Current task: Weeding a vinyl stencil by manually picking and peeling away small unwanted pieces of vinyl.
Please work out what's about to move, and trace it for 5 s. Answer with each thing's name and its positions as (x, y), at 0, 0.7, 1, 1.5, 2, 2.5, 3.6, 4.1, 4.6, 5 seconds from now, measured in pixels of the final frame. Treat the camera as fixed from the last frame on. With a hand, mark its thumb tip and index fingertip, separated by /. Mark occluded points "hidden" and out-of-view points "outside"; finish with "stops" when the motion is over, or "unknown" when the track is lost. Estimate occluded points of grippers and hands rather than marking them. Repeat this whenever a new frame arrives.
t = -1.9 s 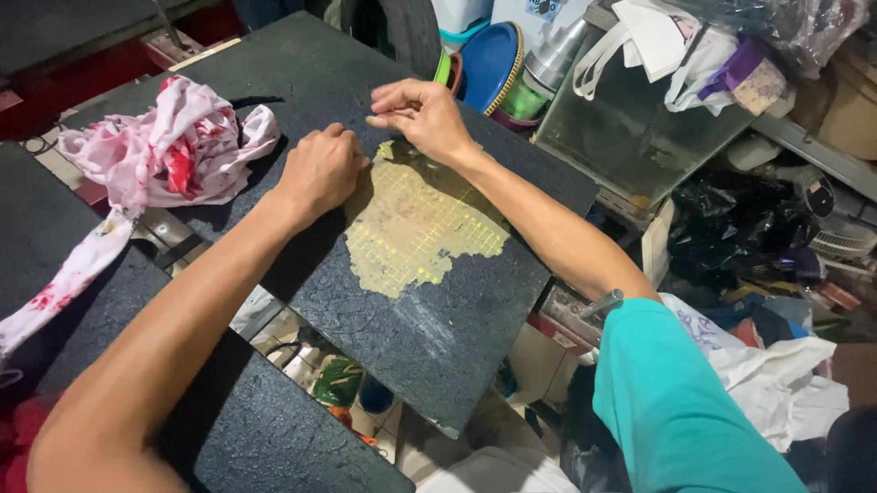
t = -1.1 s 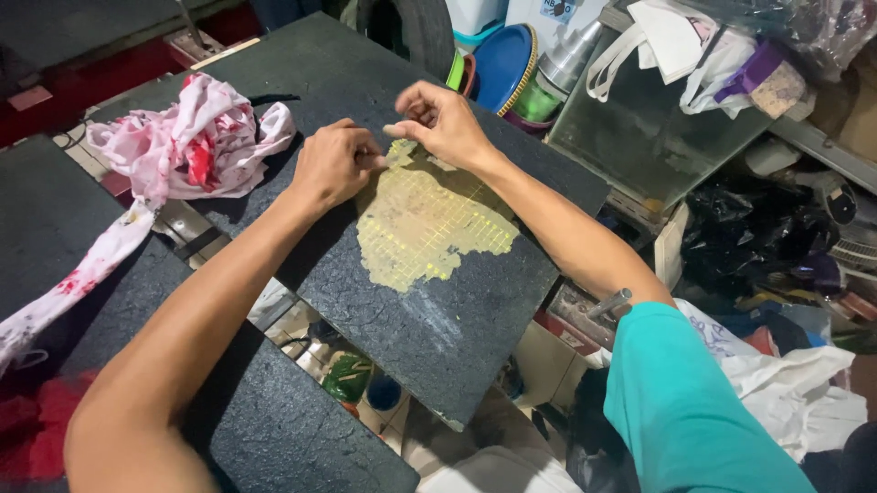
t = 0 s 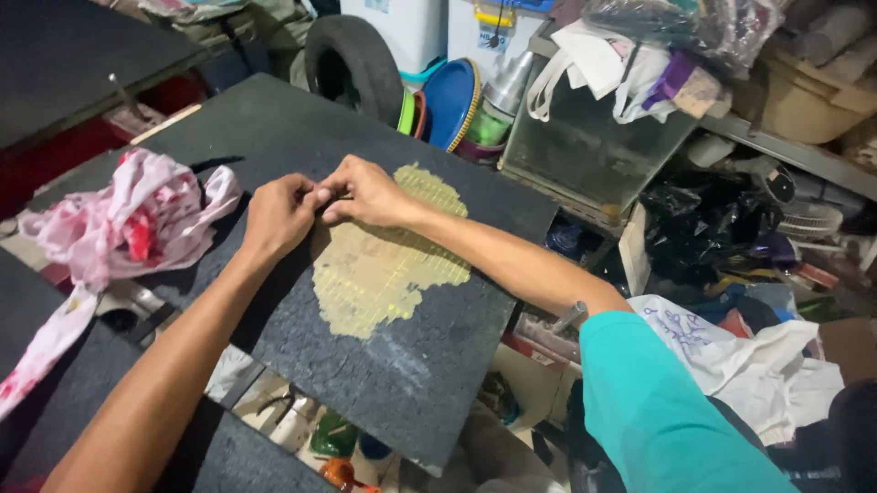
left hand: (324, 192)/(315, 196) (333, 199)/(323, 202) (306, 179)/(300, 191) (325, 194)/(324, 190) (328, 193)/(325, 190) (298, 166)/(297, 180) (294, 167)/(295, 176) (299, 179)/(303, 177) stops
right hand: (324, 221)/(318, 190) (331, 204)/(326, 199) (328, 205)/(321, 202) (334, 193)/(326, 202) (324, 205)/(322, 203) (328, 210)/(324, 200) (319, 201)/(319, 197) (318, 192)/(314, 188) (317, 188)/(313, 182) (320, 198)/(315, 188)

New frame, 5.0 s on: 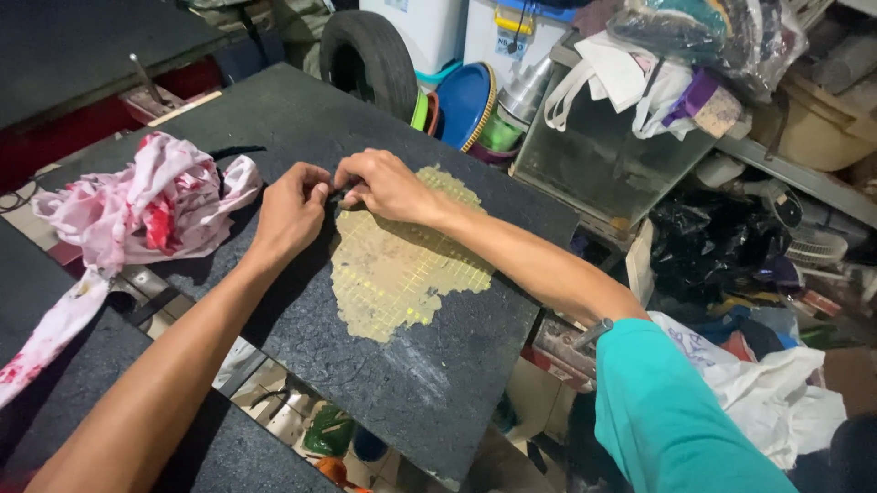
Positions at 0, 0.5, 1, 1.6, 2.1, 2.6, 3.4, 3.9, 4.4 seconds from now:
small wad of peeled black vinyl: (334, 196) (340, 189) (333, 193) (345, 182) (348, 191) (346, 188) (347, 186) (345, 184) (346, 178)
left hand: (322, 185)/(326, 178) (330, 190)/(333, 179) (326, 189)/(329, 177) (326, 192)/(329, 179) (281, 169)/(279, 144) (327, 187)/(313, 168) (365, 196)/(313, 134) (372, 215)/(326, 175) (350, 202)/(329, 175)

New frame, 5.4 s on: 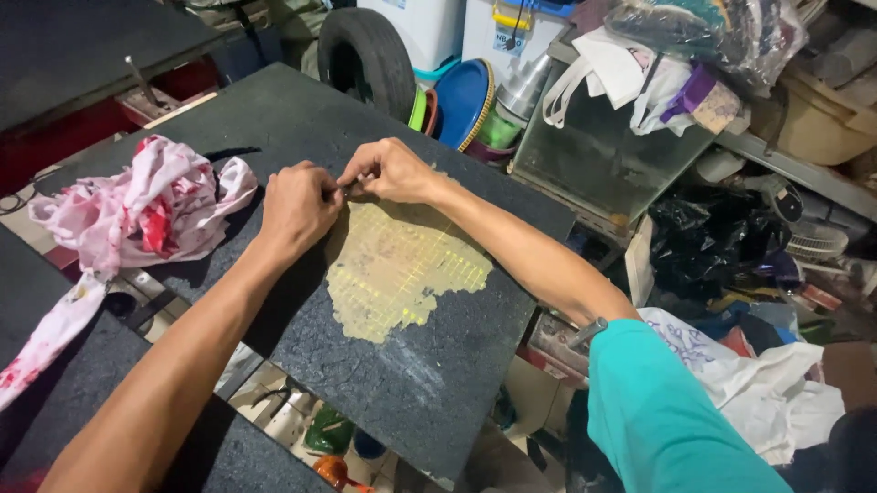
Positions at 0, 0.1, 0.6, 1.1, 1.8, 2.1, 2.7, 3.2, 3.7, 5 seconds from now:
left hand: (335, 194)/(336, 195) (336, 193)/(332, 197) (336, 190)/(330, 196) (335, 188)/(331, 194) (350, 180)/(340, 181) (350, 184)/(350, 182) (349, 202)/(343, 192) (346, 181)/(333, 185) (192, 107)/(200, 84) (334, 193)/(324, 196)
right hand: (350, 186)/(337, 179) (355, 193)/(339, 180) (348, 190)/(341, 183) (345, 189)/(343, 177) (343, 191)/(347, 178) (343, 195)/(351, 176) (363, 151)/(370, 141) (371, 142)/(380, 141) (387, 135)/(394, 144) (346, 190)/(339, 167)

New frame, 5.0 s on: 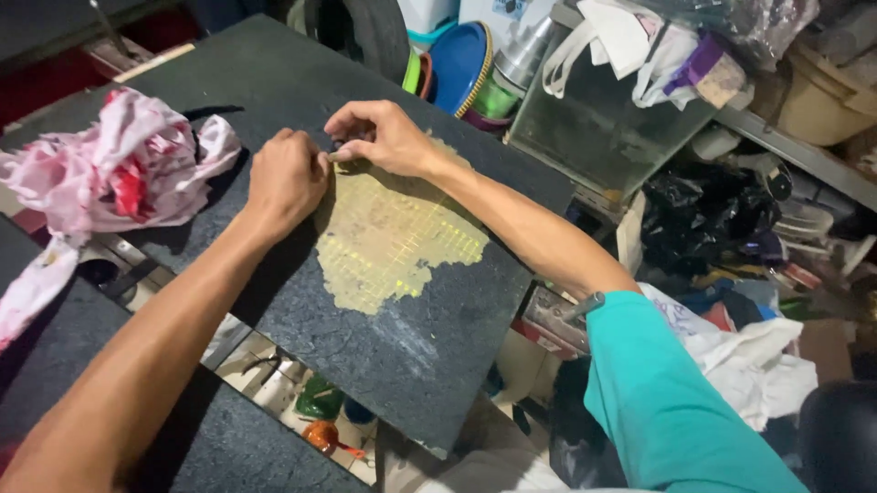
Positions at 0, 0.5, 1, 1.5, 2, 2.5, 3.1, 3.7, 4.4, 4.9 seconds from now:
small wad of peeled black vinyl: (337, 144) (326, 158) (314, 155) (305, 161) hidden hidden hidden (327, 157) (333, 151) (335, 153)
left hand: (321, 159)/(311, 162) (314, 150)/(315, 159) (289, 125)/(294, 146) (272, 120)/(278, 130) (273, 102)/(303, 128) (327, 172)/(309, 184) (317, 177)/(302, 173) (321, 151)/(316, 152) (326, 139)/(331, 150) (328, 147)/(327, 151)
right hand: (334, 156)/(326, 131) (326, 173)/(326, 154) (327, 169)/(307, 159) (322, 152)/(316, 157) (287, 110)/(280, 113) (362, 109)/(356, 99) (332, 149)/(321, 119) (335, 171)/(327, 145) (330, 166)/(334, 135) (332, 169)/(336, 137)

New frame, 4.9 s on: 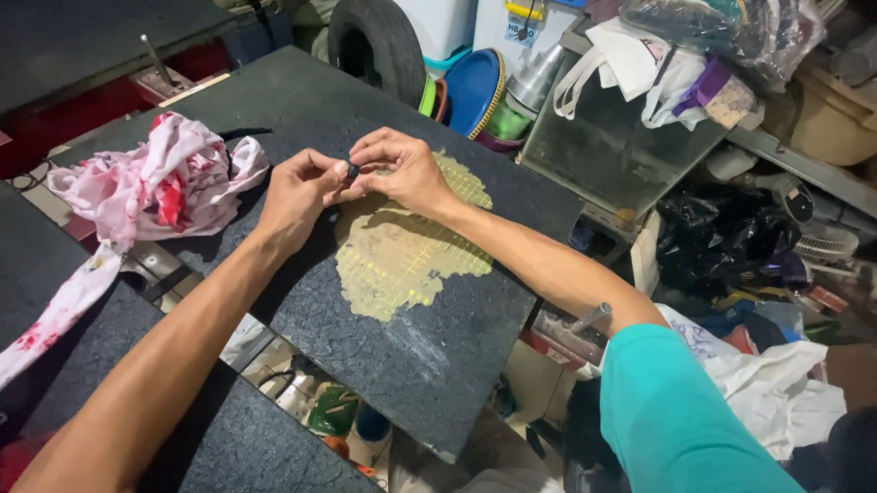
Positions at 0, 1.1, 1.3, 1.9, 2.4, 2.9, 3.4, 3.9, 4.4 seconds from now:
small wad of peeled black vinyl: (352, 170) (353, 167) (353, 173) (357, 166) (373, 152) (388, 140) hidden hidden hidden
left hand: (346, 165)/(345, 168) (354, 165)/(348, 168) (349, 162)/(343, 156) (340, 157)/(345, 157) (352, 181)/(333, 181) (336, 197)/(322, 195) (333, 191)/(317, 194) (340, 193)/(325, 187) (333, 181)/(319, 183)
right hand: (349, 184)/(353, 155) (353, 176)/(349, 153) (350, 184)/(349, 155) (355, 177)/(348, 145) (370, 145)/(369, 137) (377, 152)/(379, 126) (369, 148)/(369, 144) (368, 145)/(366, 153) (366, 145)/(366, 155)

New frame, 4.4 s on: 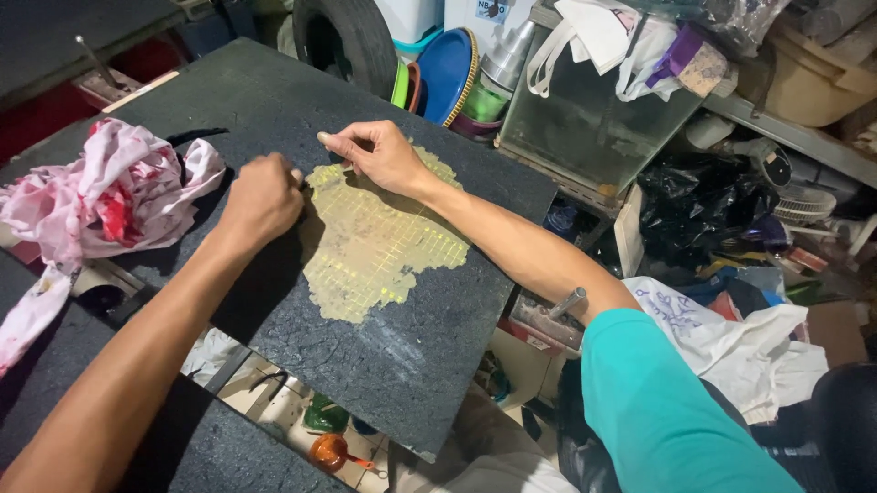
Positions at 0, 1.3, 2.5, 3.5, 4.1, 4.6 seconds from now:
small wad of peeled black vinyl: hidden hidden (304, 177) (299, 188) (285, 178) (279, 182)
left hand: (298, 177)/(284, 180) (302, 182)/(285, 183) (288, 173)/(278, 183) (243, 151)/(236, 144) (260, 151)/(254, 148) (258, 153)/(261, 155)
right hand: (325, 138)/(326, 148) (324, 136)/(327, 149) (309, 184)/(302, 170) (304, 184)/(292, 191) (289, 183)/(287, 182) (281, 177)/(273, 170)

